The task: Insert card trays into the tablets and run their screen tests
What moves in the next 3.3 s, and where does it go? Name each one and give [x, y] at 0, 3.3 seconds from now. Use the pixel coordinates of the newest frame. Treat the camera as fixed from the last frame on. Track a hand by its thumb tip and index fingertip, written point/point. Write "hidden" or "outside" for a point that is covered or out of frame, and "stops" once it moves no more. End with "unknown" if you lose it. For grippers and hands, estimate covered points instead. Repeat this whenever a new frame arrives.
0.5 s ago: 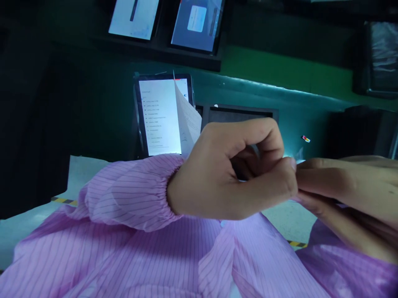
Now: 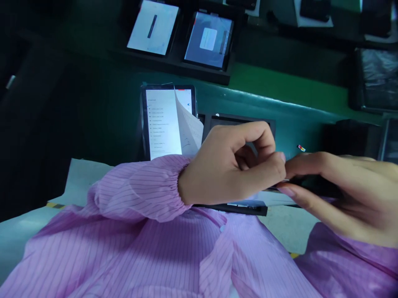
tablet with plain pale screen: [255, 190] [314, 72]
black foam tray: [180, 40] [177, 142]
tablet with gray dialog screen: [209, 40] [218, 145]
tablet with white screen: [153, 27] [128, 121]
small card tray with orange card: [285, 180] [319, 95]
left hand: [284, 160]/[261, 170] [136, 165]/[151, 150]
right hand: [284, 191]/[284, 184] [334, 87]/[325, 94]

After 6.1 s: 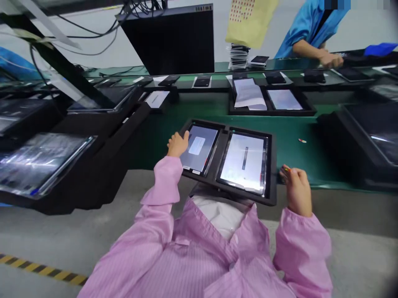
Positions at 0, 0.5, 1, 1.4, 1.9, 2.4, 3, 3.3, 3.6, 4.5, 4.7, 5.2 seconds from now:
black foam tray: [219, 161] [226, 163] [217, 150] stops
tablet with gray dialog screen: [198, 148] [207, 182] [214, 192] [220, 187] [222, 184] [219, 185] [219, 182] [221, 183] [222, 185] [189, 186] [171, 182] [171, 182]
tablet with white screen: [244, 162] [245, 149] [240, 145] [240, 145] [240, 145] [240, 145] [240, 145] [240, 145] [240, 145] [240, 145] [240, 145] [238, 144]
small card tray with orange card: [285, 169] [300, 152] [267, 152] [245, 152] [247, 146] [247, 150] [227, 152] [226, 158] [224, 159] [189, 155] [185, 154] [174, 152]
small card tray with red and white cards: [302, 141] [302, 141] [302, 141] [302, 141] [302, 141] [302, 141] [302, 141] [302, 141] [302, 141] [302, 141] [290, 144] [274, 132]
left hand: [190, 134]/[184, 133] [205, 136]/[199, 137] [191, 119]/[195, 123] [188, 116]/[195, 119] [195, 115]/[194, 116] [192, 113]/[194, 116] [187, 110]/[182, 114] [185, 109]/[180, 113] [184, 110]/[178, 113] [197, 123]/[192, 130] [203, 118]/[192, 122] [232, 130]/[228, 133]
right hand: [293, 169]/[290, 174] [281, 131]/[287, 136] unknown

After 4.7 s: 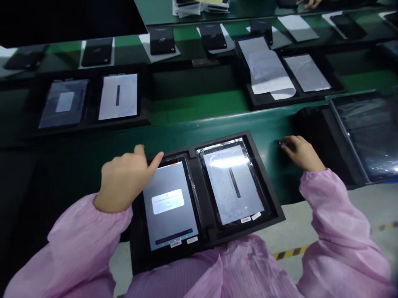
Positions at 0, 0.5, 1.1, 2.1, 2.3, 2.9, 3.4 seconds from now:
tablet with white screen: [233, 184] [229, 184] [223, 200] [175, 219] [170, 220] [154, 219] [174, 187]
small card tray with orange card: [159, 160] [144, 162] stops
small card tray with red and white cards: [282, 143] [269, 140] [251, 156] [189, 181] [180, 186] [168, 180] [183, 136]
left hand: [165, 151]/[150, 152] [216, 153]/[210, 153] [214, 168]/[224, 176] [158, 182]/[138, 193] [150, 182]/[130, 193] [131, 174]/[116, 186] [135, 124]/[144, 131]
right hand: [280, 148]/[282, 145] [270, 140]/[272, 141] [258, 154]/[258, 151] [157, 188]/[160, 192] [148, 192]/[153, 197] [128, 188]/[141, 188] [192, 131]/[194, 134]

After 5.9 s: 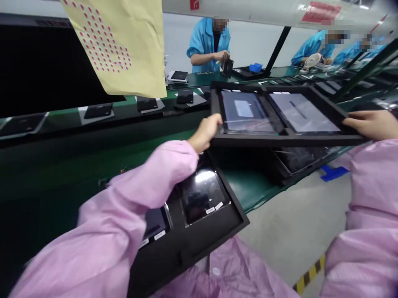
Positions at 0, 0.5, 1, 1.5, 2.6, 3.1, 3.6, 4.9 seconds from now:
black foam tray: hidden [296, 140] [265, 143] hidden hidden hidden hidden hidden
tablet with gray dialog screen: hidden [286, 142] [265, 140] hidden hidden hidden hidden hidden

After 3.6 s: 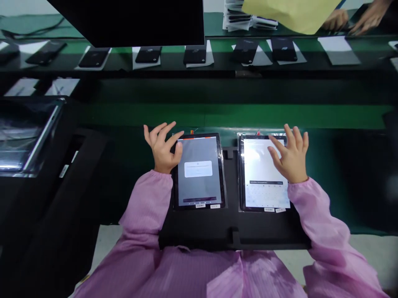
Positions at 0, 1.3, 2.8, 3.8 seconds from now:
left hand: [180, 143]/[184, 136] [180, 151]/[188, 145] [173, 122]/[181, 131] [247, 198]/[243, 163]
right hand: [269, 149]/[268, 139] [253, 153]/[249, 144] [179, 132]/[184, 134] [314, 146]/[318, 143]

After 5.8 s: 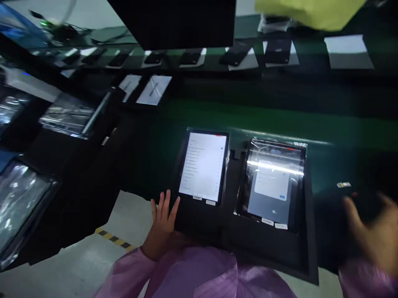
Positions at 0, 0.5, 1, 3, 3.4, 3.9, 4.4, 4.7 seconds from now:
black foam tray: [233, 199] [247, 126] [320, 117] stops
tablet with gray dialog screen: [203, 166] [211, 106] [283, 109] stops
tablet with white screen: [272, 185] [275, 119] [354, 110] stops
black foam tray: [141, 91] [141, 91] hidden [244, 195] [198, 169] [220, 216] [228, 214] [228, 214]
tablet with white screen: [129, 86] [129, 86] hidden [217, 166] [214, 140] [254, 207] [265, 225] [265, 225]
tablet with white screen: [154, 89] [154, 89] hidden [274, 213] [187, 193] [188, 225] [197, 201] [197, 201]
left hand: [196, 228]/[180, 198] [211, 150]/[191, 127] unknown

